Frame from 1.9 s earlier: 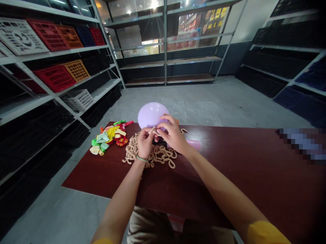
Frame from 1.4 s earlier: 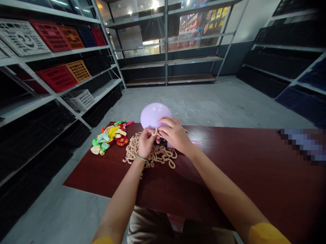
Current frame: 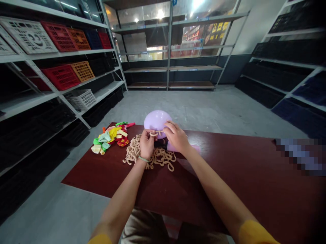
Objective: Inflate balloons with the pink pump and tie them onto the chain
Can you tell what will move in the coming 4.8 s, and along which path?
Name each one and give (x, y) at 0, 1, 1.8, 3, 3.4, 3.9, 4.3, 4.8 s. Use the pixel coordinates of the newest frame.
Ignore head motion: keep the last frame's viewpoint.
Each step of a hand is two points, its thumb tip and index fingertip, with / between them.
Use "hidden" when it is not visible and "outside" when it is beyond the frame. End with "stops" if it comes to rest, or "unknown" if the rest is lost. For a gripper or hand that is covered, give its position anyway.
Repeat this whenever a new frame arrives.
red balloon with gold print: (123, 142) (123, 142) (118, 141) (150, 132) (139, 133) (139, 132) (133, 133) (132, 134)
pink hand pump: (176, 146) (176, 146) (176, 146) (178, 146) (183, 140) (179, 144) (173, 148) (171, 149)
left hand: (155, 132)/(154, 133) (143, 137)/(144, 135) (123, 142)/(123, 144) (152, 135)/(144, 125) (142, 130)/(141, 131) (144, 133)/(140, 131) (140, 132)/(136, 132) (138, 131)/(131, 131)
right hand: (167, 132)/(163, 132) (163, 133)/(161, 133) (142, 149)/(141, 151) (182, 151)/(183, 141) (185, 147)/(189, 138) (182, 151)/(184, 140) (178, 155)/(180, 145) (175, 155)/(177, 145)

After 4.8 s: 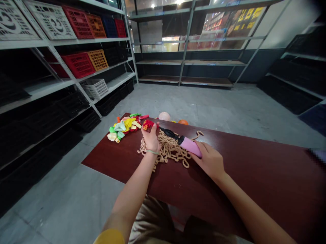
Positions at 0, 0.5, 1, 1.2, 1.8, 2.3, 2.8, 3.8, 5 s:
red balloon with gold print: (149, 125) (150, 125) (158, 125) (162, 123) (168, 121) (164, 116) (163, 105) (158, 118) (132, 125)
left hand: (155, 123)/(148, 122) (157, 124)/(148, 121) (168, 125)/(151, 122) (164, 125)/(158, 123) (169, 118)/(174, 122) (168, 109)/(172, 116) (172, 110)/(171, 117) (166, 114)/(169, 123) (144, 118)/(151, 124)

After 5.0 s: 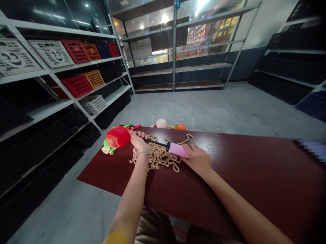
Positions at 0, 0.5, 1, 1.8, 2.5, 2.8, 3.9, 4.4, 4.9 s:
red balloon with gold print: (118, 137) (130, 136) (133, 125) (133, 132) (138, 120) (116, 127) (139, 123) (131, 113) (146, 113)
pink hand pump: (175, 148) (174, 148) (176, 147) (176, 148) (176, 147) (172, 147) (176, 146) (177, 144) (183, 142)
left hand: (131, 129)/(138, 134) (148, 131)/(151, 134) (149, 128)/(151, 132) (155, 128)/(157, 133) (157, 128)/(158, 132) (140, 122)/(140, 126) (155, 125)/(158, 132) (145, 113)/(150, 121) (167, 119)/(171, 123)
right hand: (182, 155)/(183, 146) (181, 155)/(182, 145) (181, 154)/(182, 146) (181, 155)/(182, 145) (183, 154)/(184, 145) (180, 155)/(181, 145) (183, 153)/(185, 145) (183, 152)/(185, 145) (185, 149)/(189, 144)

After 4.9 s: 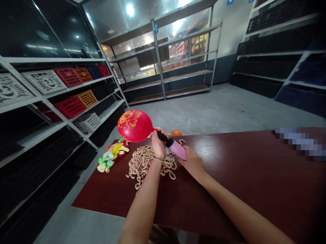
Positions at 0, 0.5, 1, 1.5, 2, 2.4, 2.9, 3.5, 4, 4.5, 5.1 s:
red balloon with gold print: (135, 126) (124, 127) (129, 127) (101, 133) (123, 127) (128, 130) (109, 132) (109, 134) (136, 126) (127, 130) (110, 139)
pink hand pump: (176, 148) (172, 150) (170, 152) (168, 154) (167, 153) (171, 152) (168, 153) (170, 152) stops
left hand: (155, 129)/(160, 132) (147, 127)/(150, 131) (148, 135)/(149, 138) (127, 131)/(128, 133) (139, 135)/(139, 137) (147, 138)/(147, 140) (133, 132)/(133, 135) (131, 137)/(132, 139) (148, 139)/(149, 142) (147, 135)/(149, 139) (137, 130)/(140, 134)
right hand: (178, 155)/(182, 149) (177, 158)/(179, 150) (177, 159)/(178, 151) (176, 159)/(176, 152) (175, 160)/(175, 153) (178, 159)/(178, 152) (176, 158)/(176, 152) (179, 157)/(179, 151) stops

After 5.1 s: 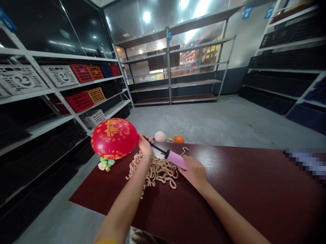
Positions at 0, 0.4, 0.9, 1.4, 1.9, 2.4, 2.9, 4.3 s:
red balloon with gold print: (115, 138) (136, 122) (134, 130) (110, 128) (136, 119) (135, 125) (115, 126) (121, 137)
left hand: (142, 132)/(145, 137) (146, 138)/(147, 141) (155, 140)/(156, 144) (140, 132)/(141, 136) (149, 135)/(149, 139) (157, 137)/(158, 142) (144, 129)/(146, 134) (149, 142)/(151, 145)

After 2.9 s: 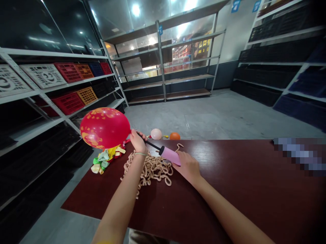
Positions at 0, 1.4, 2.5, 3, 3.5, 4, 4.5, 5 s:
red balloon with gold print: (105, 127) (113, 138) (134, 123) (117, 131) (134, 124) (146, 127) (151, 133) (160, 133)
pink hand pump: (169, 155) (167, 157) (168, 159) (166, 163) (164, 162) (152, 168) stops
left hand: (136, 128)/(138, 133) (143, 141)/(145, 144) (137, 145)/(139, 150) (137, 145)/(138, 151) (142, 147)/(142, 156) (148, 150)/(149, 158) (149, 154)/(152, 158) (145, 148)/(146, 155)
right hand: (176, 161)/(177, 154) (173, 164)/(174, 153) (174, 164)/(176, 153) (172, 169)/(171, 158) (171, 168)/(171, 156) (157, 152)/(144, 144) (151, 149)/(142, 147) (153, 146)/(149, 147)

